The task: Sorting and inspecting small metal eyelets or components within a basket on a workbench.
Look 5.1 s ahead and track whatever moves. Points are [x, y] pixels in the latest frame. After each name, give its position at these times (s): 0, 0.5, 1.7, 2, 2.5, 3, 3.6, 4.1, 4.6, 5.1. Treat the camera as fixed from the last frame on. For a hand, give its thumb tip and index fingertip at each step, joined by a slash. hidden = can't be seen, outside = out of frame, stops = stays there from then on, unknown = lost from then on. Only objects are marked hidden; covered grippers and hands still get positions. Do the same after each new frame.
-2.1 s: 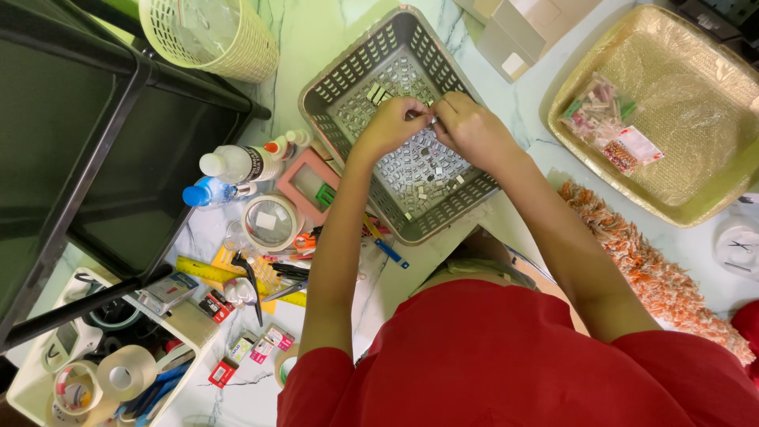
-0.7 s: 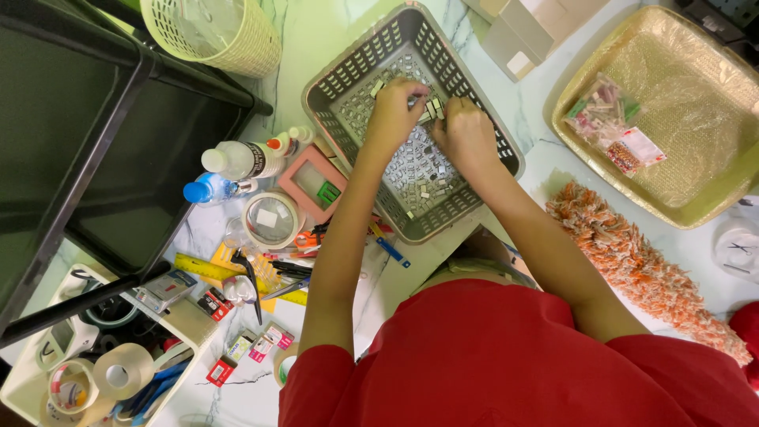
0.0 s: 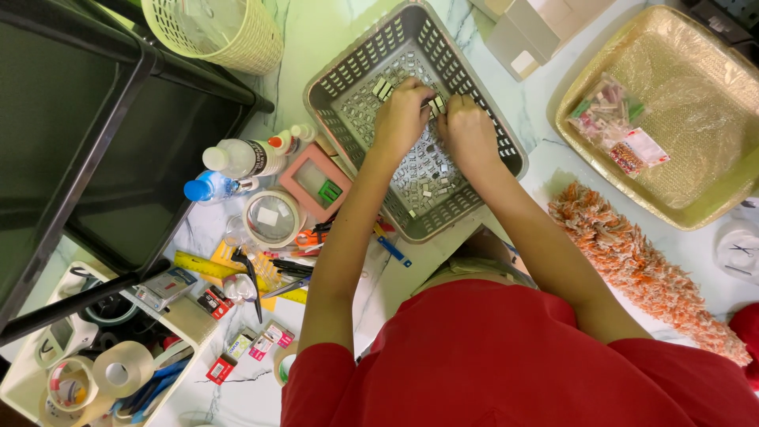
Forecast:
small strip of metal staples: hidden hidden [421, 165] [426, 176] [421, 187] [424, 190] [402, 145] [375, 144] stops
left hand: [425, 107]/[433, 95] [429, 109]/[432, 102] [411, 170]/[415, 158] [413, 184]/[417, 172] [411, 187]/[416, 171] [416, 192]/[419, 178] [396, 193]/[394, 179] [419, 203]/[416, 194] stops
right hand: [442, 115]/[453, 110] [449, 125]/[456, 119] [441, 174]/[437, 167] [439, 178]/[437, 169] [431, 200]/[430, 191] [431, 199]/[432, 186] [412, 149]/[405, 142] [388, 141]/[379, 139] stops

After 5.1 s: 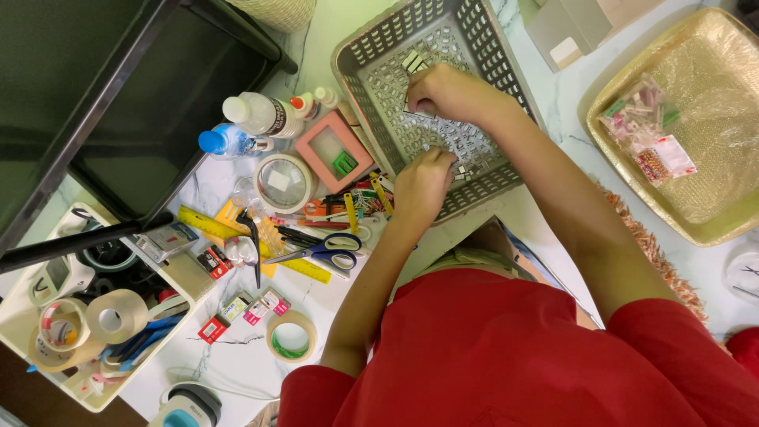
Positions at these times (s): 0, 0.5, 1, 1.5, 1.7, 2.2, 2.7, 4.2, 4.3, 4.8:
left hand: [450, 170]/[452, 161] [443, 171]/[448, 160] [431, 162]/[440, 156] [454, 152]/[458, 150] [454, 151]/[456, 146] [461, 137]/[466, 129] [465, 135]/[466, 123] [461, 141]/[455, 120] [460, 141]/[455, 123] [452, 147]/[456, 140]
right hand: [422, 108]/[413, 108] [433, 117]/[416, 111] [454, 132]/[448, 126] [492, 161]/[485, 160] [491, 163]/[485, 159] [479, 151]/[475, 141] [483, 132]/[484, 121] [470, 146]/[468, 129] [469, 145]/[469, 132] [470, 156]/[470, 136]

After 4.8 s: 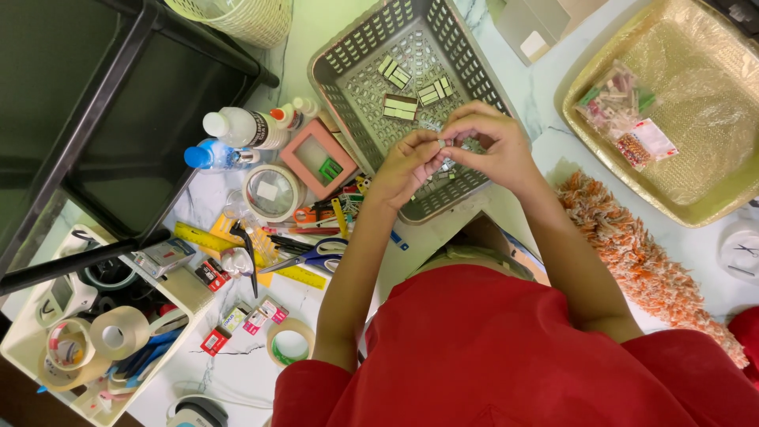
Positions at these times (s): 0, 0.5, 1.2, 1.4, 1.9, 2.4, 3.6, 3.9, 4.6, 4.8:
small strip of metal staples: [442, 144] [429, 86] hidden hidden hidden hidden hidden hidden hidden hidden
left hand: [432, 146]/[437, 138] [427, 91]/[426, 81] [432, 77]/[446, 65] [430, 77]/[448, 65] [434, 72]/[453, 59] [428, 73]/[450, 54] [438, 88]/[453, 48] [433, 87]/[450, 47] [428, 82]/[445, 33] [429, 81]/[446, 34]
right hand: [447, 154]/[445, 134] [462, 135]/[463, 109] [462, 132]/[463, 111] [462, 131]/[461, 113] [460, 133]/[461, 118] [460, 132]/[461, 118] [459, 130]/[460, 117] [460, 101]/[460, 91] [446, 85]/[449, 85] [445, 83]/[447, 83]

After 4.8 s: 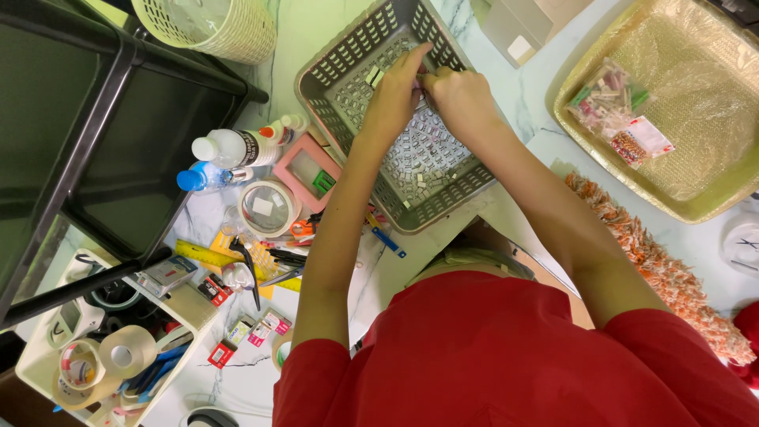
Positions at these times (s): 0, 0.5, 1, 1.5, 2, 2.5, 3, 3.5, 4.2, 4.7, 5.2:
left hand: [416, 90]/[430, 43] [416, 90]/[429, 45] [418, 90]/[428, 48] [427, 103]/[435, 49] [421, 101]/[430, 48] [428, 102]/[433, 49] [430, 101]/[439, 53] [429, 94]/[436, 54] [426, 183]/[426, 177] [437, 181]/[440, 177] [422, 167]/[426, 150]
right hand: [432, 91]/[435, 91] [432, 93]/[435, 90] [449, 93]/[450, 91] [455, 103]/[447, 94] [447, 108]/[438, 100] [455, 104]/[447, 86] [458, 119]/[447, 99] [460, 122]/[448, 104] [460, 181]/[450, 168] [465, 164]/[459, 159] [450, 178]/[447, 168]

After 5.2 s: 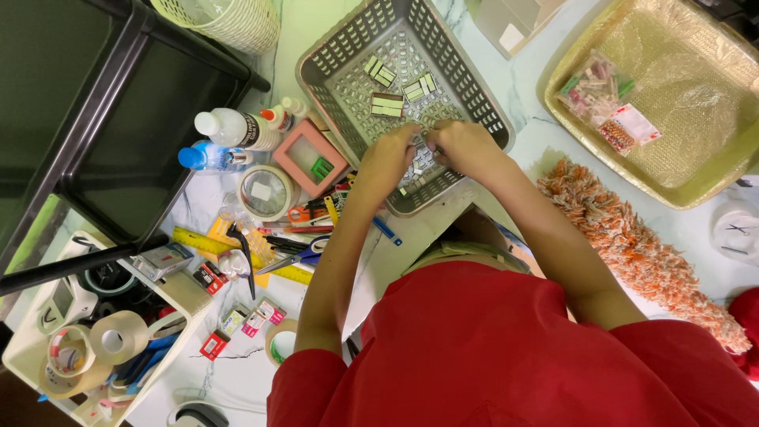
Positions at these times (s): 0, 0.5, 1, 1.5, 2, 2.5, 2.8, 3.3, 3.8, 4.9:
small strip of metal staples: hidden [407, 136] [402, 136] [407, 134] [409, 127] [406, 128] [402, 133] [396, 125] [389, 124] [395, 134]
left hand: [412, 148]/[416, 130] [412, 146]/[410, 126] [399, 149]/[400, 132] [404, 143]/[402, 125] [409, 138]/[404, 120] [406, 138]/[402, 119] [395, 133]/[397, 118] [390, 131]/[391, 116] [382, 132]/[383, 116] [393, 143]/[389, 131]
right hand: [440, 160]/[437, 150] [437, 155]/[431, 150] [425, 148]/[424, 144] [421, 143]/[418, 138] [419, 130]/[414, 125] [419, 141]/[414, 129] [412, 149]/[413, 134] [414, 137]/[413, 124] [416, 137]/[415, 133] [408, 141]/[405, 131]

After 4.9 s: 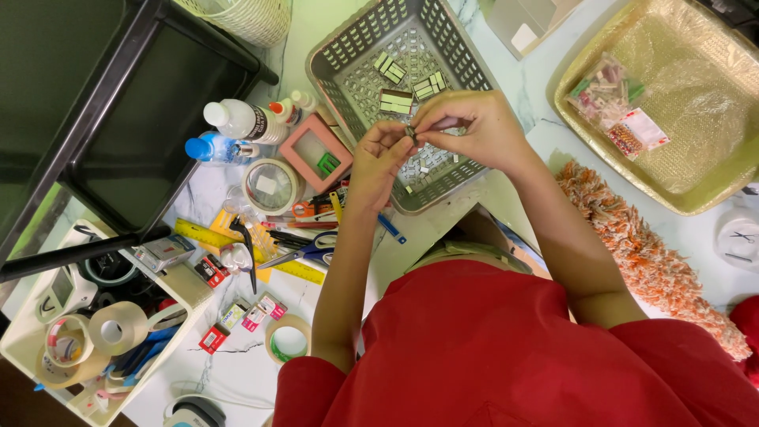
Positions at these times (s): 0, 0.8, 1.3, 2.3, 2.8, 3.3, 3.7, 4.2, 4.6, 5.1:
small strip of metal staples: [410, 132] [417, 129] [417, 127] [423, 125] [432, 77] [436, 78] [434, 68] hidden hidden hidden
left hand: [406, 141]/[402, 129] [413, 138]/[412, 127] [410, 134]/[411, 126] [415, 132]/[416, 124] [425, 76]/[421, 64] [436, 78]/[425, 65] [436, 77]/[423, 70] [411, 59]/[402, 54] [379, 59]/[371, 54] [391, 50]/[382, 49]
right hand: [425, 139]/[422, 129] [429, 133]/[423, 123] [434, 131]/[425, 120] [429, 138]/[431, 125] [436, 91]/[428, 66] [441, 92]/[432, 65] [440, 81]/[435, 55] [435, 89]/[437, 48] [439, 93]/[440, 66] [401, 79]/[401, 41]

